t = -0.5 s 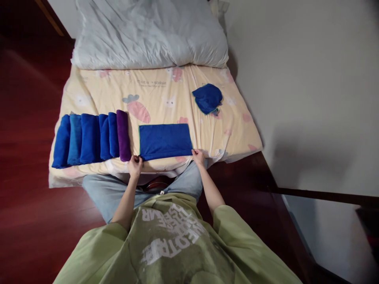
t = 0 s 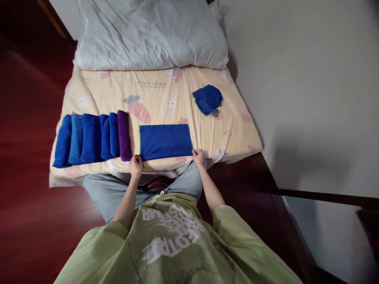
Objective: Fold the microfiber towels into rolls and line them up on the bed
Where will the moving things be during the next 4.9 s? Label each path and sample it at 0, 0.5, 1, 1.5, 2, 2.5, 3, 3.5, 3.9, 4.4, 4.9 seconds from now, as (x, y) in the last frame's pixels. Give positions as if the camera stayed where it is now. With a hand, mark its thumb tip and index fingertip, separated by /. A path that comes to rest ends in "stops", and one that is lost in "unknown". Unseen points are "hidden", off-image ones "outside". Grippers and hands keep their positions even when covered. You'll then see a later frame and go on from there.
left hand: (140, 156)/(140, 157) (137, 156)/(138, 155) (140, 156)/(140, 156) (144, 162)/(144, 156) (141, 159)/(144, 156) (137, 164)/(142, 160) (137, 160)/(140, 157) (137, 156)/(138, 155) stops
right hand: (193, 150)/(193, 152) (196, 149)/(194, 150) (193, 149)/(193, 151) (192, 155)/(189, 150) (193, 153)/(189, 150) (194, 159)/(188, 155) (194, 156)/(191, 154) (193, 152)/(195, 156) stops

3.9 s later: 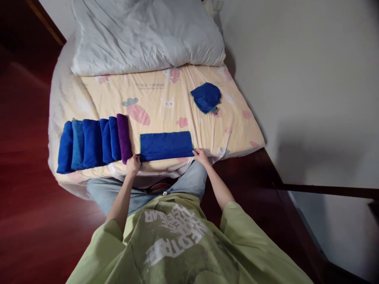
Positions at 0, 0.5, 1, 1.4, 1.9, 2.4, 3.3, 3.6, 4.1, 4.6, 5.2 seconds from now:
left hand: (139, 156)/(139, 155) (139, 157)/(139, 157) (140, 157)/(138, 156) (140, 157)/(139, 155) (140, 158)/(139, 156) (145, 164)/(147, 156) (140, 168)/(147, 162) (139, 165)/(142, 160) (139, 156)/(140, 154) (139, 157)/(139, 155) (145, 163)/(147, 157)
right hand: (193, 151)/(196, 155) (192, 151)/(193, 154) (192, 151)/(193, 153) (192, 151)/(193, 153) (192, 152)/(193, 153) (192, 158)/(187, 153) (194, 161)/(187, 156) (193, 156)/(191, 153) (191, 149)/(195, 153) (192, 149)/(194, 153) (190, 156)/(187, 152)

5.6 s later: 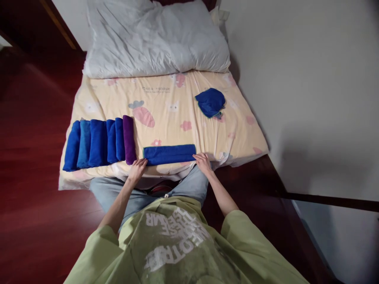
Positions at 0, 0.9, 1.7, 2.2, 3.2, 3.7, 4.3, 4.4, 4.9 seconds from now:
blue microfiber towel with green edging: (170, 155) (170, 156) (170, 156) (170, 156) (173, 154) (174, 156) (144, 155) (136, 152) (122, 145)
left hand: (144, 166)/(149, 161) (143, 162)/(143, 160) (145, 163)/(147, 159) (146, 165)/(150, 159) (150, 160)/(156, 152) (150, 159)/(153, 157) (123, 131)/(123, 133) (119, 126)/(118, 129) (122, 118)/(120, 119)
right hand: (197, 160)/(190, 156) (196, 155)/(195, 153) (195, 157)/(191, 154) (196, 157)/(191, 154) (194, 153)/(192, 150) (193, 157)/(193, 156) (162, 171)/(166, 174) (148, 173)/(153, 177) (124, 169)/(127, 170)

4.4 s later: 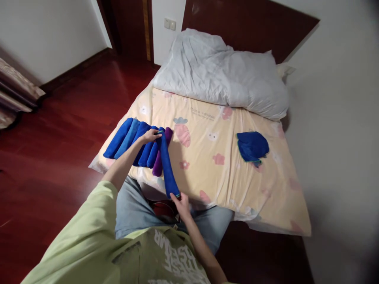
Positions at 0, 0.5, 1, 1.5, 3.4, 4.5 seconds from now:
blue microfiber towel with green edging: (168, 166) (157, 151) (158, 149) (157, 148) (159, 142) (159, 144)
left hand: (165, 136)/(161, 136) (167, 127)/(164, 127) (165, 126)/(165, 124) (161, 124)/(163, 123) (153, 167)/(160, 156) (199, 174)/(198, 172)
right hand: (171, 193)/(172, 197) (149, 174)/(151, 177) (150, 172)/(153, 175) (149, 167)/(150, 173) (180, 214)/(181, 216) (236, 192)/(235, 188)

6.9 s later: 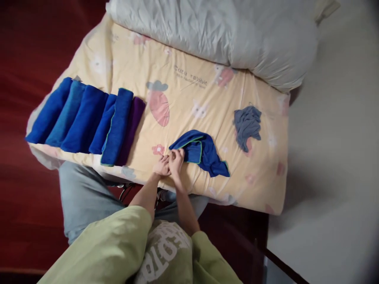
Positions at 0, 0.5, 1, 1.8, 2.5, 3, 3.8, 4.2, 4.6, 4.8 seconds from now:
blue microfiber towel with green edging: (200, 151) (200, 158) (173, 190) (162, 197) (158, 204) (113, 214) (79, 199) (143, 189) (192, 146) (230, 212)
left hand: (172, 167)/(173, 164) (164, 179)/(167, 173) (96, 217)/(103, 212) (71, 233)/(69, 238) (50, 253)/(37, 265) outside outside unknown
right hand: (173, 150)/(172, 151) (166, 185)/(164, 185) (95, 223)/(96, 221) (106, 216)/(97, 220) (146, 210)/(137, 207) (184, 214)/(180, 204) (203, 197)/(202, 193) (289, 214)/(285, 209) outside outside

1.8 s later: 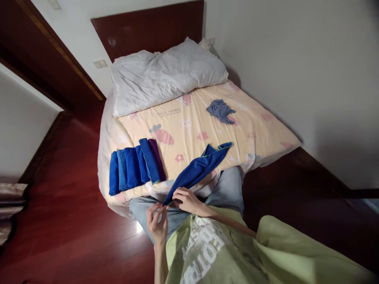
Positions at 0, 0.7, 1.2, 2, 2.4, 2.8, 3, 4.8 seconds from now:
blue microfiber towel with green edging: (198, 169) (198, 170) (178, 184) (159, 184) (184, 154) (194, 133) (214, 127) (194, 157)
left hand: (164, 208)/(165, 207) (162, 204)/(161, 207) (138, 207)/(131, 214) (112, 179)/(108, 179) (114, 143)/(114, 140) unknown
right hand: (176, 199)/(172, 202) (195, 184)/(189, 183) (220, 174)/(212, 168) (225, 161)/(224, 161) (257, 124)/(257, 124) (297, 93)/(295, 95) (317, 87)/(313, 89) (225, 122)/(224, 123)

